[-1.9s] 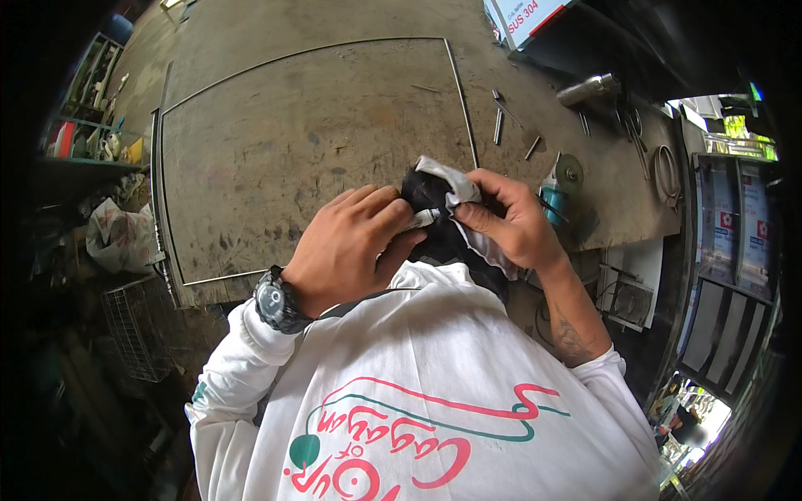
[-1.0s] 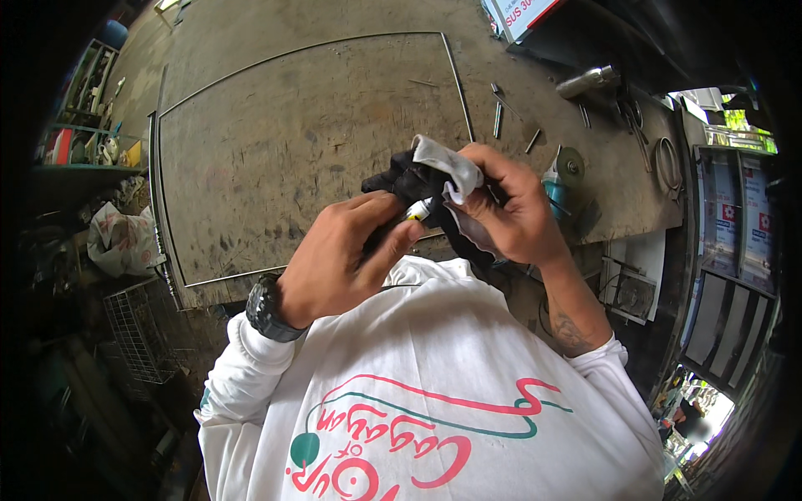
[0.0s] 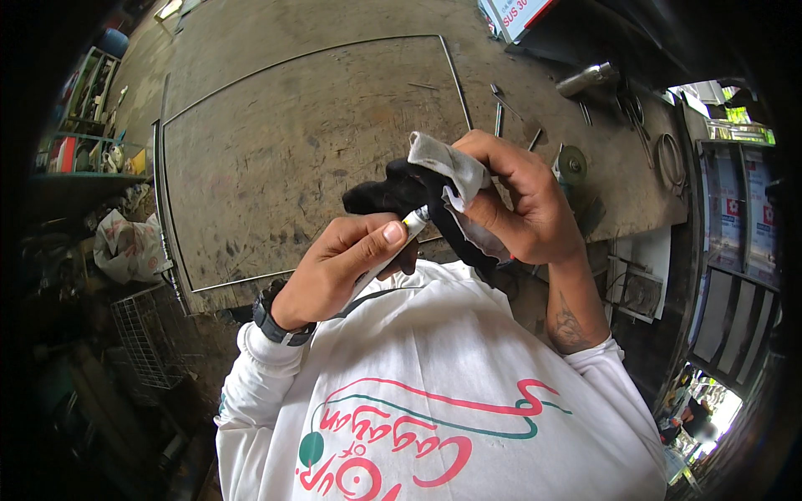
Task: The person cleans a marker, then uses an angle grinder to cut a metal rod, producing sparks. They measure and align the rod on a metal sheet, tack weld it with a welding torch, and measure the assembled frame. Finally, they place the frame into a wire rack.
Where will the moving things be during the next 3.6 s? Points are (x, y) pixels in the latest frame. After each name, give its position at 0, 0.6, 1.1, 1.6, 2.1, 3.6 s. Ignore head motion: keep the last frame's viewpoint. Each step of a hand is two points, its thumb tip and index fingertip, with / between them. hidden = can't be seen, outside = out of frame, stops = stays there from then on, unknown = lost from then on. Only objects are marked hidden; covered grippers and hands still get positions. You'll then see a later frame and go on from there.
white marker pen: (388, 249) (408, 231) (386, 257) (377, 252) (395, 228) (385, 231)
black and white rag: (435, 190) (461, 156) (427, 193) (513, 160) (499, 157) (499, 157)
left hand: (397, 222)/(402, 270) (398, 235)/(390, 274) (387, 217)/(402, 277) (362, 206)/(389, 274) (380, 189)/(409, 235) (370, 195)/(394, 237)
right hand: (452, 200)/(447, 176) (490, 175)/(488, 151) (449, 204)/(446, 179) (511, 147)/(518, 141) (435, 216)/(435, 208) (509, 167)/(483, 155)

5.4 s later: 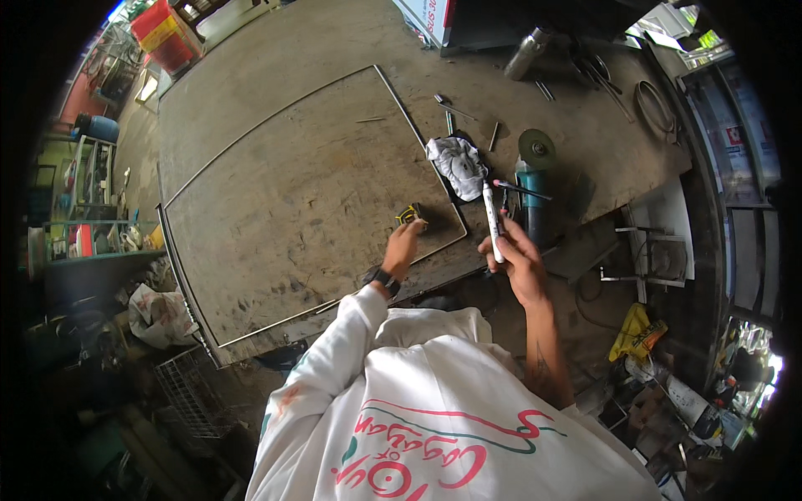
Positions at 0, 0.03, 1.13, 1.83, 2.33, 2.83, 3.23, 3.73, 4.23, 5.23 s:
white marker pen: (493, 222) (498, 223) (543, 210) (525, 210) (499, 198) (504, 196) (483, 162) (451, 109) stops
black marker cap: hidden hidden hidden (467, 223) (446, 214) (448, 207) hidden hidden hidden hidden
teal angle grinder: (533, 185) (533, 185) (533, 185) (533, 185) (533, 185) (533, 185) (533, 185) (530, 192) (577, 228) (373, 346)
left hand: (417, 216)/(419, 233) (426, 216)/(427, 228) (474, 248)/(477, 235) (470, 230)/(465, 215) (454, 223)/(449, 207) (451, 215)/(450, 202) (428, 215)/(415, 194) (382, 319)/(378, 320) (469, 301)/(461, 290) (357, 404)/(365, 369)
right hand: (500, 233)/(485, 220) (505, 235)/(492, 219) (567, 206)/(554, 205) (546, 201)/(533, 201) (519, 189)/(503, 186) (524, 186)/(506, 184) (491, 165)/(482, 159) (534, 219)/(538, 208) (576, 253)/(567, 242) (366, 352)/(361, 330)

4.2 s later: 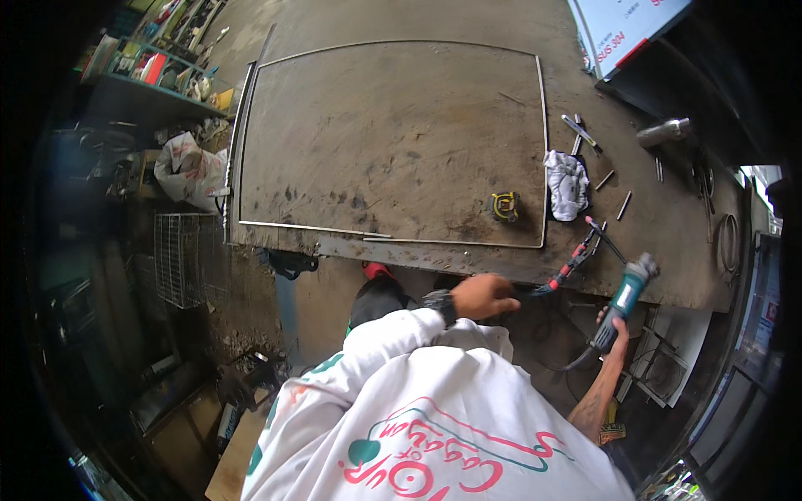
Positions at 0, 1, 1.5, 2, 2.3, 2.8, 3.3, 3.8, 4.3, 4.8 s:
teal angle grinder: (625, 298) (361, 294) (320, 278) (322, 351) (330, 398) (394, 458) outside (418, 491) outside outside
left hand: (516, 309)/(510, 296) (361, 354)/(384, 323) (327, 330)/(343, 311) (318, 331)/(337, 314) (323, 356)/(345, 342) (373, 389)/(390, 362) (406, 434)/(416, 405) (370, 426)/(369, 394) (379, 437)/(383, 413) (408, 435)/(416, 416)
right hand: (615, 318)/(611, 305) (411, 307)/(406, 282) (357, 282)/(373, 265) (363, 299)/(397, 286) (368, 344)/(416, 333) (423, 383)/(464, 360) (453, 448)/(490, 406) (396, 472)/(428, 405) (408, 473)/(443, 411) (456, 442)/(480, 397)

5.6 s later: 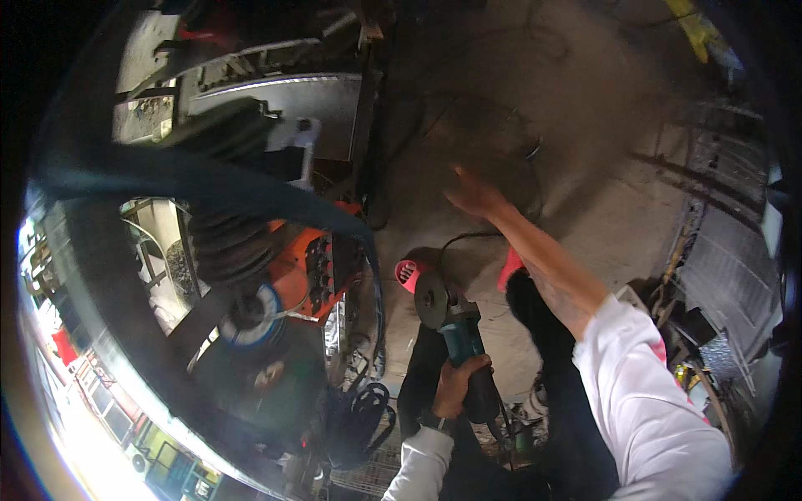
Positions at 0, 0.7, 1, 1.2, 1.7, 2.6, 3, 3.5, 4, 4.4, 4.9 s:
teal angle grinder: (459, 338) (441, 332) (438, 331) (438, 330) (438, 328) (435, 323) (444, 329) (440, 327) stops
black power cord with plug: (390, 144) (369, 163) (369, 159) (368, 159) (369, 163) (419, 154) (423, 154) (419, 156) (422, 160) (428, 166) (418, 153)
left hand: (481, 357)/(485, 358) (463, 357)/(460, 358) (459, 354)/(457, 356) (460, 351)/(457, 357) (461, 351)/(456, 355) (458, 349)/(456, 352) (463, 354)/(460, 352) (462, 349)/(460, 350) stops
right hand: (443, 192)/(448, 170) (371, 170)/(365, 152) (373, 167)/(370, 147) (372, 170)/(370, 148) (375, 177)/(368, 146) (419, 177)/(413, 147) (421, 182)/(411, 148) (421, 171)/(412, 143) (415, 177)/(425, 153) (423, 178)/(435, 167) (412, 162)/(421, 153)

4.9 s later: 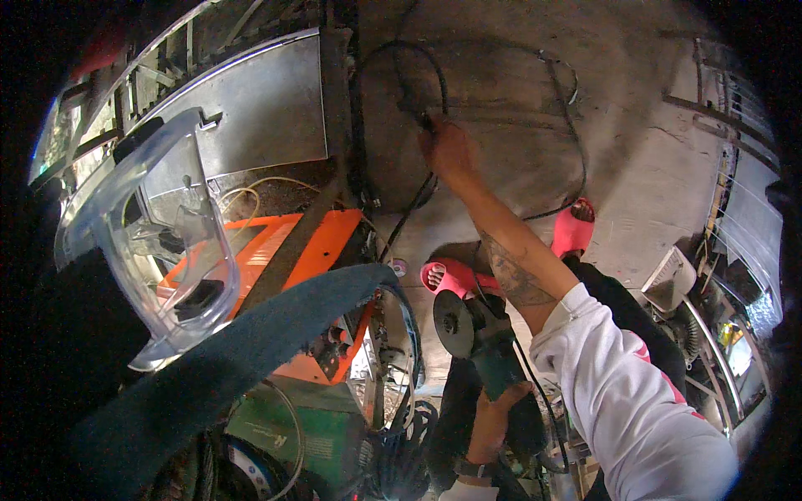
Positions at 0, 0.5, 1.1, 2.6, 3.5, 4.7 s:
teal angle grinder: (493, 358) (491, 356) (479, 355) (583, 434) hidden outside
black power cord with plug: (425, 123) (399, 127) (365, 130) (456, 176) hidden hidden
left hand: (522, 385)/(521, 383) (520, 382)/(521, 382) (516, 393)/(510, 381) (615, 474)/(592, 433) unknown
right hand: (422, 136)/(431, 122) (406, 133)/(409, 127) (369, 136)/(375, 116) (605, 432)/(574, 386) unknown

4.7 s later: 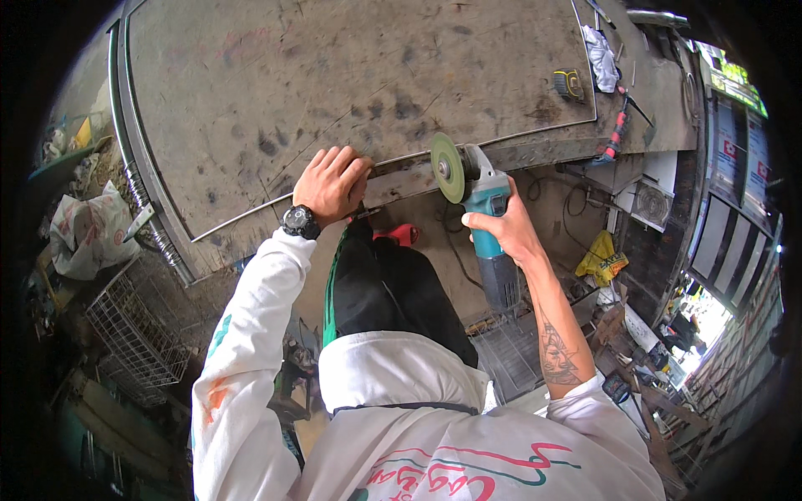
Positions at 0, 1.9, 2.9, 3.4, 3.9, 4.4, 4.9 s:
teal angle grinder: (485, 207) (484, 210) (485, 195) (488, 196) (493, 190) (496, 203) (494, 200)
left hand: (363, 174)/(368, 162) (366, 176)/(370, 164) (371, 169)/(372, 160) stops
right hand: (466, 219)/(484, 182) (466, 219)/(484, 177) (464, 202)/(482, 170) (464, 199)/(474, 175) (470, 189)/(483, 165) (474, 198)/(481, 172) (471, 195)/(482, 172)

